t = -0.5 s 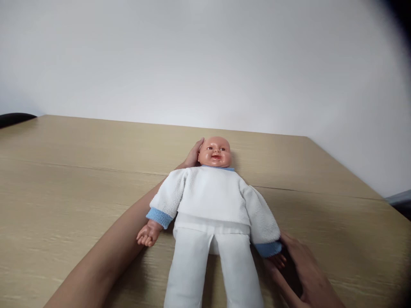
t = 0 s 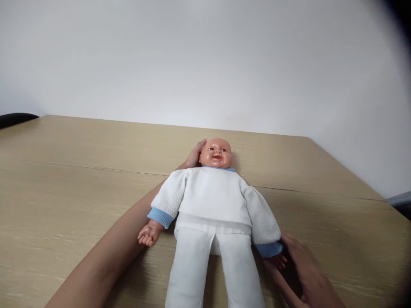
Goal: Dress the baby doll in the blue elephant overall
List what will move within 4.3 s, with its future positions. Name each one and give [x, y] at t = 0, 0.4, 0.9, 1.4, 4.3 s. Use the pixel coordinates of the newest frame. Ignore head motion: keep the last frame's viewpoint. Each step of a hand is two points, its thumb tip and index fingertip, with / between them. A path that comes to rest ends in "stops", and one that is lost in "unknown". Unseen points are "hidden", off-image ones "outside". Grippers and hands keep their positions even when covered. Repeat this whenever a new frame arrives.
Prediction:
left hand: [207, 138]/[219, 146] [208, 139]/[221, 147] [207, 140]/[219, 148] [198, 139]/[209, 142] unknown

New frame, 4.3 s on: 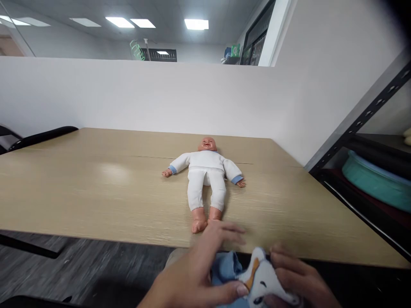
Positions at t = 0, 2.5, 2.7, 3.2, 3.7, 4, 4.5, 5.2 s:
blue elephant overall: [247, 279] [212, 170] [217, 168] [216, 168] [216, 167] [218, 167] [219, 159] [216, 180]
left hand: [246, 303]/[245, 245] [215, 161]/[213, 157] [210, 155]/[210, 153] [206, 166]/[217, 160] [197, 172]/[213, 169] [200, 168]/[205, 166] [210, 149]/[200, 153] [208, 169]/[205, 170]
right hand: [259, 296]/[262, 295] [220, 175]/[216, 164] [221, 168]/[212, 160] [228, 166]/[211, 154] [225, 168]/[207, 165] [223, 159]/[208, 163] [231, 170]/[211, 168] [214, 173]/[214, 175]

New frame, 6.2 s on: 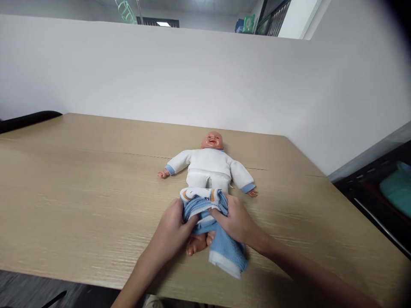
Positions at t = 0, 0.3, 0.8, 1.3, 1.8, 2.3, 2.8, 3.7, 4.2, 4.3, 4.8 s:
blue elephant overall: [211, 222] [210, 228] [204, 257] [200, 256] [204, 231] [210, 218] [215, 224] [223, 228] [230, 225] [230, 223] [229, 218]
left hand: [195, 210]/[194, 209] [194, 222]/[193, 218] [187, 253]/[185, 248] [181, 247]/[184, 227] [182, 223]/[181, 210] [194, 217]/[193, 205] [193, 204]/[193, 197] [225, 209]/[220, 201] [230, 218]/[233, 219] [232, 217]/[234, 217] [237, 219]/[240, 217]
right hand: [211, 208]/[209, 207] [213, 223]/[215, 220] [211, 251]/[208, 240] [209, 257]/[200, 222] [211, 232]/[203, 208] [216, 225]/[208, 208] [228, 217]/[219, 203] [244, 228]/[242, 217] [245, 216]/[233, 205] [251, 214]/[236, 205] [250, 202]/[242, 195]

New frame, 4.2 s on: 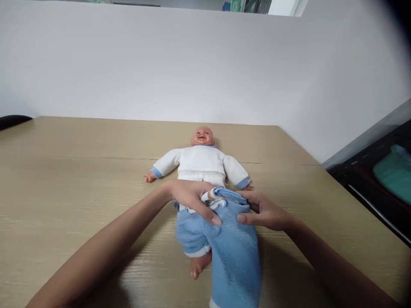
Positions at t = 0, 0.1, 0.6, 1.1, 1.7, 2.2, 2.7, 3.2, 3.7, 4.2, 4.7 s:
blue elephant overall: [222, 233] [222, 232] [220, 225] [226, 224] [228, 222] [223, 215] [216, 206] [225, 243] [223, 246] [222, 248] [221, 232]
left hand: [221, 228]/[225, 226] [222, 226]/[226, 224] [229, 228]/[232, 224] [230, 215]/[238, 207] [223, 225]/[230, 219] [217, 226]/[228, 220] [228, 222]/[237, 206] [232, 237]/[231, 222] [220, 244]/[226, 217] [221, 250]/[224, 217] [221, 242]/[230, 215]
right hand: [238, 221]/[226, 208] [244, 219]/[228, 208] [243, 205]/[234, 196] [250, 217]/[238, 214] [253, 224]/[226, 211] [260, 232]/[233, 231] [240, 194]/[231, 190] [236, 259]/[233, 242] [244, 262]/[245, 252] [237, 255]/[230, 237] [245, 239]/[247, 228]

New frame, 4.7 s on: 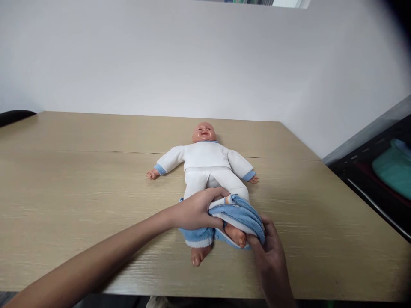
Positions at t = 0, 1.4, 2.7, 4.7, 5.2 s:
blue elephant overall: [225, 220] [210, 210] [207, 194] stops
left hand: [225, 227]/[233, 204] [190, 197]/[195, 193] [186, 164]/[185, 168] [186, 168]/[187, 171] [187, 168]/[187, 172]
right hand: [247, 226]/[249, 217] [235, 190]/[233, 189] [228, 160]/[221, 163] unknown

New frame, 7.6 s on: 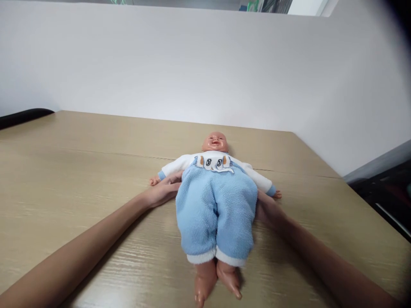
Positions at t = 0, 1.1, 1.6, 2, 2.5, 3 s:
left hand: [189, 185]/[192, 182] [193, 170]/[193, 172] [192, 174]/[193, 176] [193, 169]/[196, 168] [193, 170]/[192, 173] [191, 170]/[190, 173]
right hand: [247, 187]/[233, 184] [242, 175]/[243, 181] [243, 180]/[236, 181] unknown

